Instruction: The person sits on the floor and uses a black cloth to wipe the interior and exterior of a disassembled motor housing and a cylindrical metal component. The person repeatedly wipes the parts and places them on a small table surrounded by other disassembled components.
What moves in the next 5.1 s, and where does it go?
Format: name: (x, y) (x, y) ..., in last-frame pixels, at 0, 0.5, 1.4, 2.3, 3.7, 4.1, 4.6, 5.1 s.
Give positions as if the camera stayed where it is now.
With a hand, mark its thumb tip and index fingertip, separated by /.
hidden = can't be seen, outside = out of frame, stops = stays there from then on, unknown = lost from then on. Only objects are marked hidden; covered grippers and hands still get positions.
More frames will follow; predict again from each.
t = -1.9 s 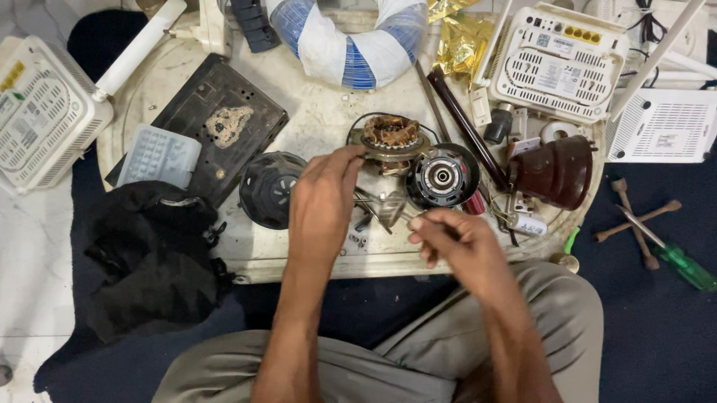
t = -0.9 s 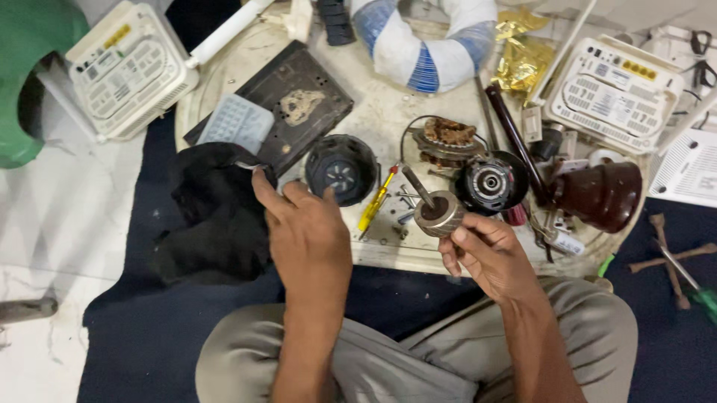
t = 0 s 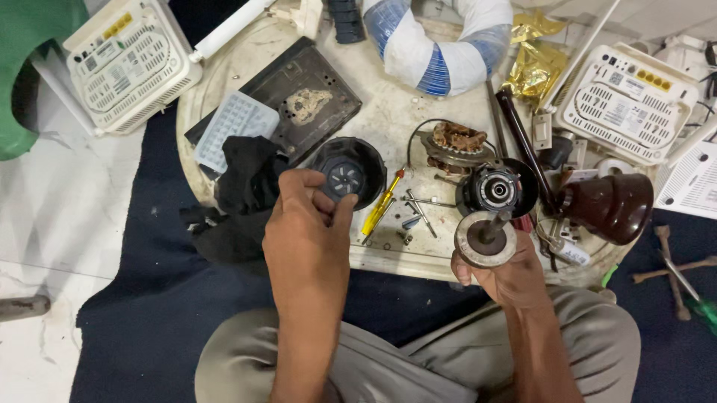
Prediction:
metal motor rotor with shaft: (485, 238) (494, 246) (467, 235) (473, 218) (463, 220) (463, 217) (455, 219) (446, 222)
black cloth: (239, 204) (423, 211) (427, 185) (423, 191) (442, 188) (442, 209) (437, 220) (421, 181)
left hand: (349, 201)/(318, 184) (443, 262)/(429, 200) (453, 241)/(459, 202) (392, 195)/(396, 177) (441, 212)/(425, 196) (437, 210)/(421, 194) (415, 201)/(395, 189) (403, 184)/(380, 174)
right hand: (492, 254)/(468, 244) (485, 249)/(476, 237) (486, 244)/(474, 227) (488, 232)/(474, 219) (488, 225)/(464, 253) (483, 223)/(468, 258) (463, 248)/(445, 267) (448, 241)/(458, 232)

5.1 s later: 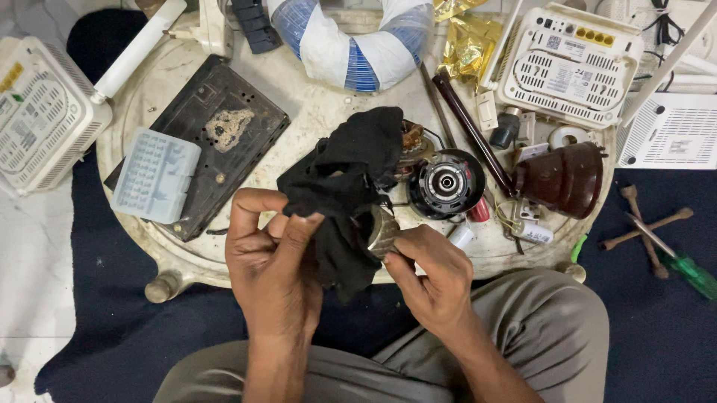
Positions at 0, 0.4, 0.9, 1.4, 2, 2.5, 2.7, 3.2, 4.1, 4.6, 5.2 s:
metal motor rotor with shaft: (381, 232) (376, 237) (378, 242) (374, 201) (382, 201) (424, 222) (425, 209) (423, 223) (414, 237) (412, 254) (436, 253)
black cloth: (342, 196) (338, 201) (346, 212) (367, 234) (373, 236) (342, 224) (389, 188) (400, 209) (406, 200) (403, 207) (414, 192)
left hand: (310, 209)/(283, 203) (292, 210)/(272, 201) (302, 218)/(311, 201) (356, 242)/(352, 219) (359, 245)/(356, 220) (271, 219)/(268, 201) (383, 258)/(392, 211) (396, 259)/(399, 226) (377, 254)/(379, 212) (370, 235)/(378, 220) (385, 269)/(381, 246)
right hand: (386, 251)/(394, 241) (376, 265)/(379, 256) (379, 264)/(379, 251) (405, 270)/(391, 258) (407, 275)/(396, 265) (418, 253)/(402, 253) (426, 242)/(414, 247) (425, 253)/(414, 240) (413, 253)/(411, 247) (417, 261)/(414, 257) (432, 244)/(452, 220)

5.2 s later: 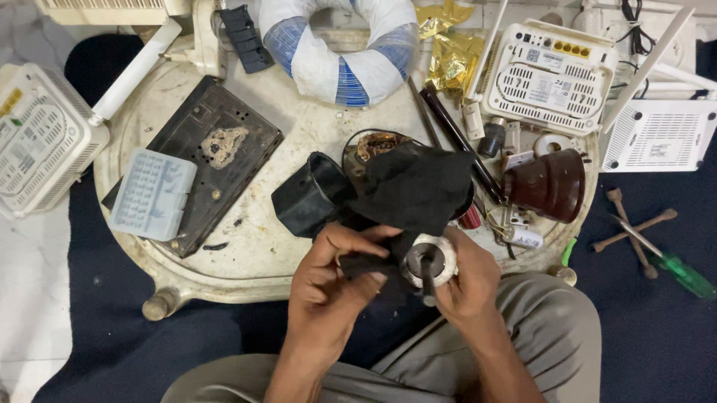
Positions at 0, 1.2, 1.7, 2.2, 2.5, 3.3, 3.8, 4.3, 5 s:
metal motor rotor with shaft: (428, 260) (407, 247) (406, 242) (412, 239) (417, 242) (407, 235) (421, 217) (431, 220) (436, 215)
black cloth: (403, 201) (379, 203) (381, 199) (387, 197) (391, 199) (381, 196) (388, 186) (392, 189) (394, 193)
left hand: (379, 277)/(374, 255) (379, 256)/(367, 232) (383, 256)/(370, 232) (390, 263)/(385, 230) (385, 254)/(378, 233) (375, 255)/(369, 236) (389, 242)/(383, 220) (396, 252)/(392, 224) (405, 249)/(407, 224)
right hand: (424, 252)/(442, 228) (387, 306)/(412, 216) (418, 311)/(413, 214) (410, 314)/(422, 215) (426, 306)/(421, 212) (408, 292)/(417, 209) (415, 283)/(426, 199) (438, 273)/(441, 200) (431, 270)/(444, 220)

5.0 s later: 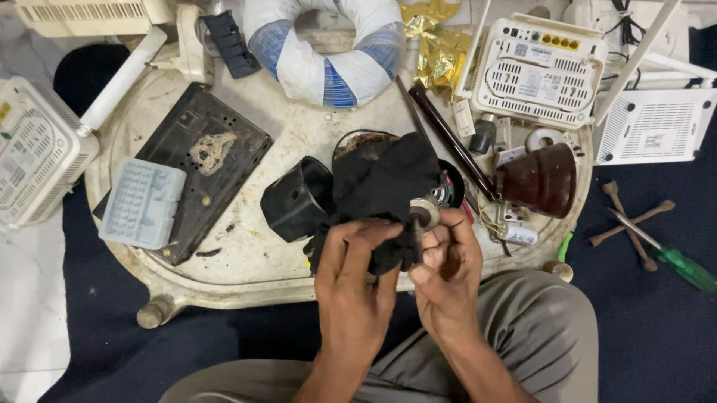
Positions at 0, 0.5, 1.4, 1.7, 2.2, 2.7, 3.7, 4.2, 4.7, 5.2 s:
metal motor rotor with shaft: (422, 214) (425, 208) (431, 212) (436, 204) (422, 206) (431, 202) (423, 204) (409, 207) (425, 208) (429, 202)
black cloth: (379, 193) (379, 188) (388, 186) (389, 194) (383, 180) (391, 181) (385, 175) (379, 175) (380, 184) (382, 177)
left hand: (391, 249)/(391, 223) (400, 249)/(395, 222) (393, 262)/(406, 223) (407, 266)/(414, 233) (393, 242)/(394, 215) (407, 247)/(407, 221) (395, 240)/(391, 215) (380, 227)/(374, 205) (383, 245)/(391, 222) (395, 247)/(404, 209)
right hand: (417, 269)/(432, 218) (418, 261)/(436, 210) (405, 287)/(443, 193) (426, 274)/(457, 193) (402, 268)/(437, 202) (415, 255)/(450, 205) (411, 260)/(444, 199) (400, 268)/(424, 179) (425, 265)/(430, 187) (424, 262)/(434, 178)

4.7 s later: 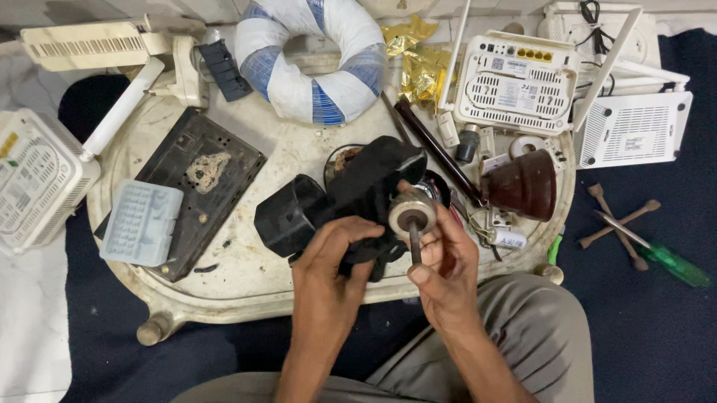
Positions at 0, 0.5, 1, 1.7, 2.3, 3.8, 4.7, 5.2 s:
metal motor rotor with shaft: (411, 214) (414, 207) (394, 216) (398, 214) (392, 218) (403, 208) (409, 205) (409, 201)
black cloth: (367, 193) (367, 186) (359, 186) (351, 190) (353, 182) (349, 186) (367, 198) (368, 196)
left hand: (373, 252)/(379, 229) (383, 252)/(388, 215) (362, 245)/(362, 218) (360, 239)/(362, 216) (365, 232)/(364, 211) (377, 237)/(380, 208) (389, 245)/(384, 214) (354, 219)/(352, 197)
right hand: (412, 268)/(416, 194) (410, 264)/(419, 185) (375, 284)/(398, 192) (391, 275)/(396, 194) (388, 271)/(404, 201) (425, 227)/(415, 215) (432, 211)/(422, 203) (473, 214)/(419, 202)

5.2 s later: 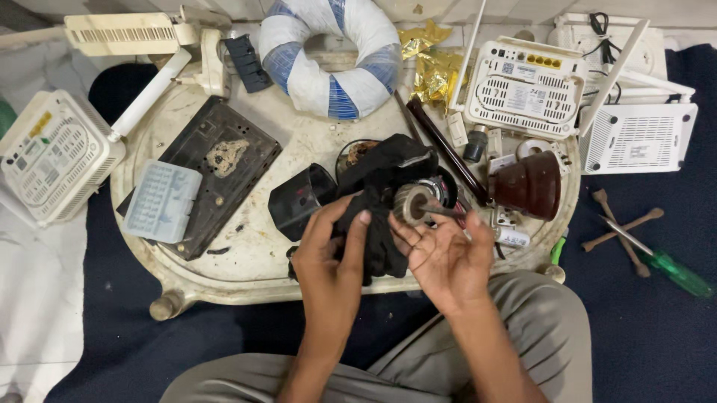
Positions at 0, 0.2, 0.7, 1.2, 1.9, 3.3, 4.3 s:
metal motor rotor with shaft: (413, 204) (417, 202) (415, 219) (406, 229) (396, 230) hidden (384, 223)
black cloth: (375, 196) (369, 189) (373, 189) (378, 182) (387, 187) (355, 184) (374, 192)
left hand: (362, 217)/(360, 197) (387, 235)/(391, 208) (375, 236)/(378, 209) (383, 235)/(383, 213) (382, 227)/(382, 216) (368, 244)/(379, 210) (364, 225)/(348, 204)
right hand: (475, 217)/(423, 206) (470, 219)/(418, 195) (400, 291)/(437, 199) (377, 291)/(420, 203) (378, 303)/(411, 193) (395, 245)/(383, 234) (401, 243)/(393, 245)

